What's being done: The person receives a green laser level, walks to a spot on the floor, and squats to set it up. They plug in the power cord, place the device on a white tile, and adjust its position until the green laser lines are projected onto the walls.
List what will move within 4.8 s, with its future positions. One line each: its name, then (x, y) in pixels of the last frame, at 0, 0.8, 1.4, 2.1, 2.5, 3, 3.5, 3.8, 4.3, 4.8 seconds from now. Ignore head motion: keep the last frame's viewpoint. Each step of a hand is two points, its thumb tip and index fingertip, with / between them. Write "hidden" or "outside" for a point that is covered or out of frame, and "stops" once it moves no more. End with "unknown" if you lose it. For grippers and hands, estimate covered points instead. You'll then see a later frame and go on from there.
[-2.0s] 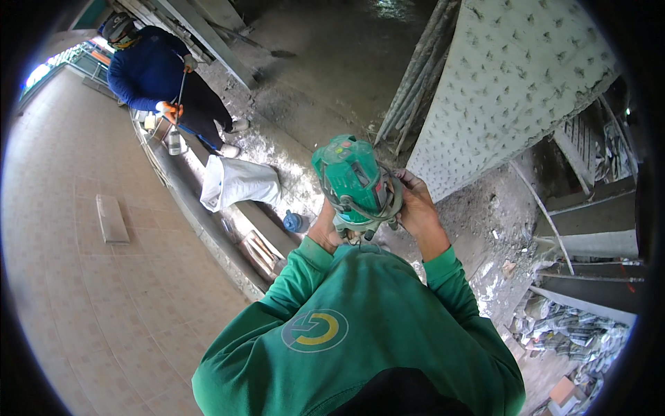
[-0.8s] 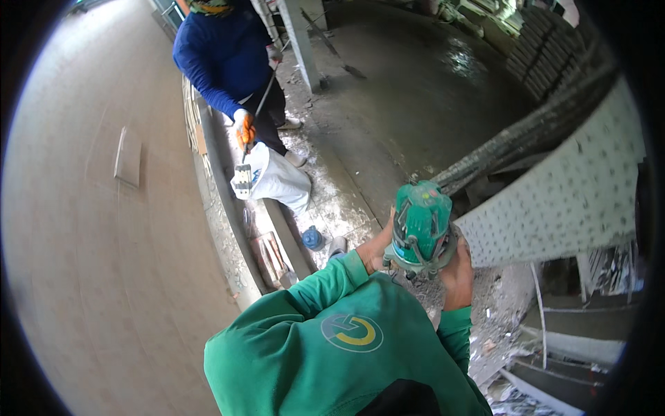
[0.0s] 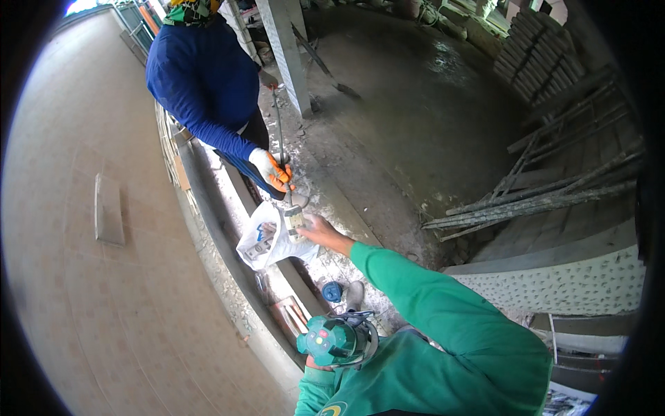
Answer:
green laser level: (337, 341) (471, 363) (450, 365) (504, 350) (514, 381) (547, 394) (556, 389) (569, 381) (562, 386) (573, 377)
white power adapter with thin black cord: hidden hidden hidden hidden hidden (522, 364) (506, 351) (496, 371) (459, 380) (410, 406)
extension socket block with grey cable: (295, 224) (489, 307) stops
left hand: (323, 317)/(334, 305) (451, 338)/(455, 332) (449, 352)/(453, 344) (496, 348)/(494, 337) (503, 372)/(500, 363) (525, 362)/(524, 364) (507, 349)/(508, 348) (494, 378)/(494, 367) (457, 378)/(458, 377) (405, 403)/(408, 405)
right hand: (296, 233)/(303, 215) (486, 389)/(507, 349) (507, 366)/(501, 342) (487, 362)/(504, 345) (508, 397)/(521, 376) (538, 405)/(541, 388) (549, 400)/(550, 384) (563, 389)/(562, 377) (559, 392)/(557, 383) (571, 381)/(569, 374)

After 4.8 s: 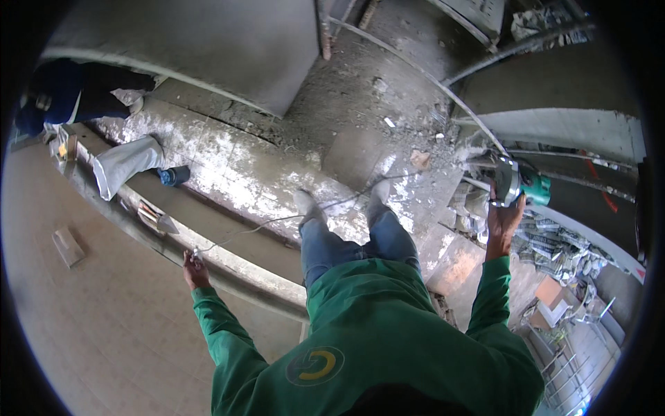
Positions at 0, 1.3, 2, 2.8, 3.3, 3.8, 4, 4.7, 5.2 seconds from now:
green laser level: (521, 183) (407, 169) (399, 162) (393, 173) (398, 177) stops
white power adapter with thin black cord: (196, 254) (348, 257) (325, 216) (320, 183) (318, 181) (320, 173) (320, 179) (322, 173) (323, 169)
left hand: (183, 251)/(187, 252) (338, 267)/(340, 267) (317, 222)/(315, 219) (307, 186)/(308, 182) (304, 183)/(306, 181) (312, 172)/(312, 169) (313, 174)/(311, 170) (311, 187)/(310, 183) (349, 179)/(346, 176)
right hand: (523, 193)/(513, 177) (411, 184)/(405, 169) (400, 176)/(398, 157) (391, 182)/(397, 164) (410, 185)/(407, 166) (407, 184)/(395, 174) (400, 185)/(402, 170) (394, 181)/(401, 166) (330, 168)/(324, 153)

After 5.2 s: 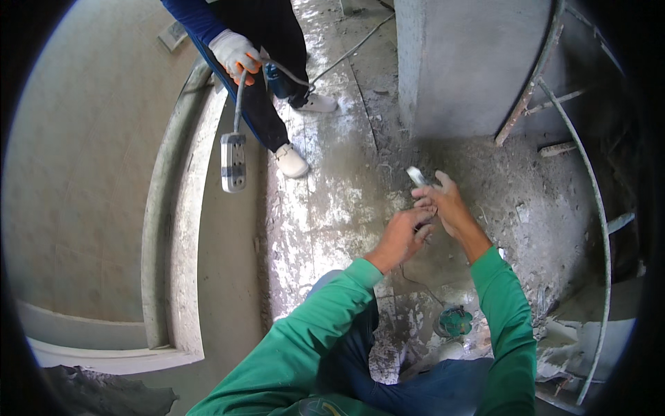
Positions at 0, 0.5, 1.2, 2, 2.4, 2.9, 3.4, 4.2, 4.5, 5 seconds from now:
white power adapter with thin black cord: (417, 177) (382, 248) (349, 265) (337, 272) (322, 279) (326, 276) (331, 272) hidden hidden (323, 268)
left hand: (434, 228)/(432, 222) (289, 247)/(280, 243) (346, 272)/(346, 271) (334, 280)/(333, 279) (325, 283)/(320, 278) (326, 277)/(322, 272) (331, 275)/(327, 267) (311, 252)/(310, 245) (210, 282)/(192, 262) (190, 313)/(177, 291)
right hand: (425, 185)/(433, 173) (395, 247)/(387, 248) (352, 274)/(359, 264) (341, 275)/(345, 269) (330, 296)/(332, 286) (335, 311)/(336, 307) (337, 303)/(339, 302) (478, 344)/(482, 341) (440, 361)/(444, 357) (452, 344)/(452, 345)

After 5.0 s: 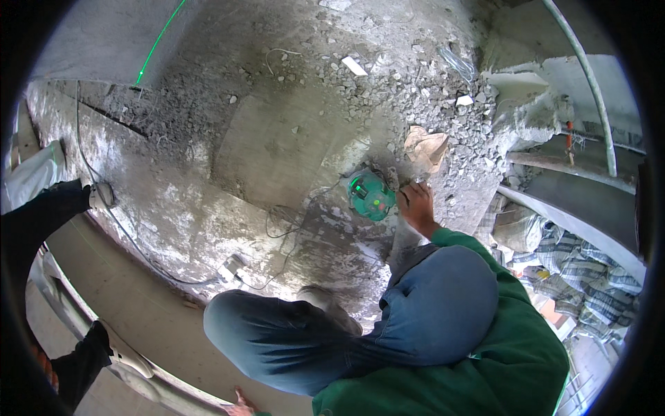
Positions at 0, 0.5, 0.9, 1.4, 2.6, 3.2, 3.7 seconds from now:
left hand: (234, 389)/(212, 394) (239, 393)/(221, 407) (238, 392)/(221, 405) (236, 387)/(217, 404) stops
right hand: (402, 196)/(403, 195) (401, 207)/(402, 190) (396, 206)/(397, 183) (393, 199)/(392, 182) (392, 217)/(391, 188) (381, 228)/(371, 203) (384, 224)/(373, 204)

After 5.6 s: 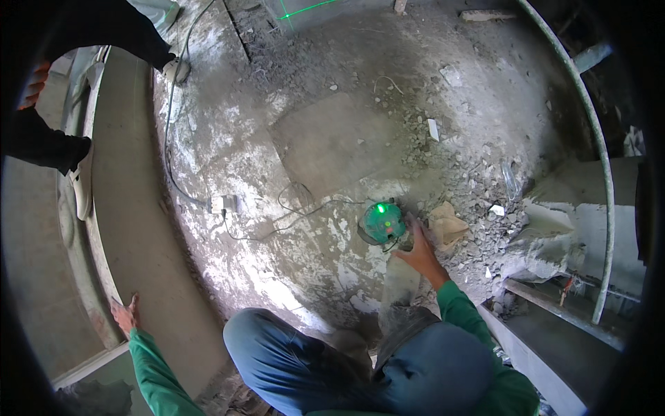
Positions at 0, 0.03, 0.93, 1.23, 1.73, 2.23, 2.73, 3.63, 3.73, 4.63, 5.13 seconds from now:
green laser level: (382, 223) (382, 222) (379, 222) (382, 223) (375, 222) (369, 221) (377, 222) (379, 228) (379, 228) (382, 220) (388, 221)
left hand: (136, 297)/(110, 298) (136, 298)/(110, 299) (370, 248)/(355, 220) (382, 242)/(368, 222) (364, 243)/(364, 231) (363, 231)/(357, 232) (366, 242)/(367, 232) (370, 245)/(367, 233) (372, 243)/(367, 234) (367, 242)/(370, 232) (362, 242)/(356, 221)
right hand: (394, 254)/(412, 215) (394, 253)/(410, 214) (390, 238)/(396, 205) (391, 237)/(395, 206) (390, 237)/(392, 203) (381, 236)/(389, 201) (388, 236)/(392, 205) (390, 240)/(395, 212) (390, 241)/(395, 213) (393, 234)/(400, 204) (416, 242)/(420, 221)

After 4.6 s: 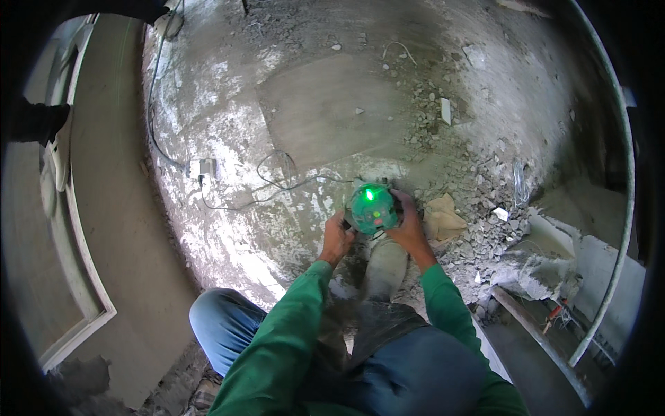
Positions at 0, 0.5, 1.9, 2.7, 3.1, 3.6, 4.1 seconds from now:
green laser level: (372, 208) (377, 210) (355, 213) (373, 208) stops
left hand: (353, 227)/(358, 216) (347, 228)/(344, 204) (332, 230)/(326, 217) (338, 215)/(342, 198) (313, 215)/(303, 193) (315, 240)/(299, 206) (312, 243)/(300, 206)
right hand: (382, 223)/(394, 191) (406, 236)/(414, 214) (415, 206)/(400, 185) (390, 250)/(399, 234) (423, 198)/(425, 184) (343, 150)/(340, 123) (340, 140)/(335, 113)

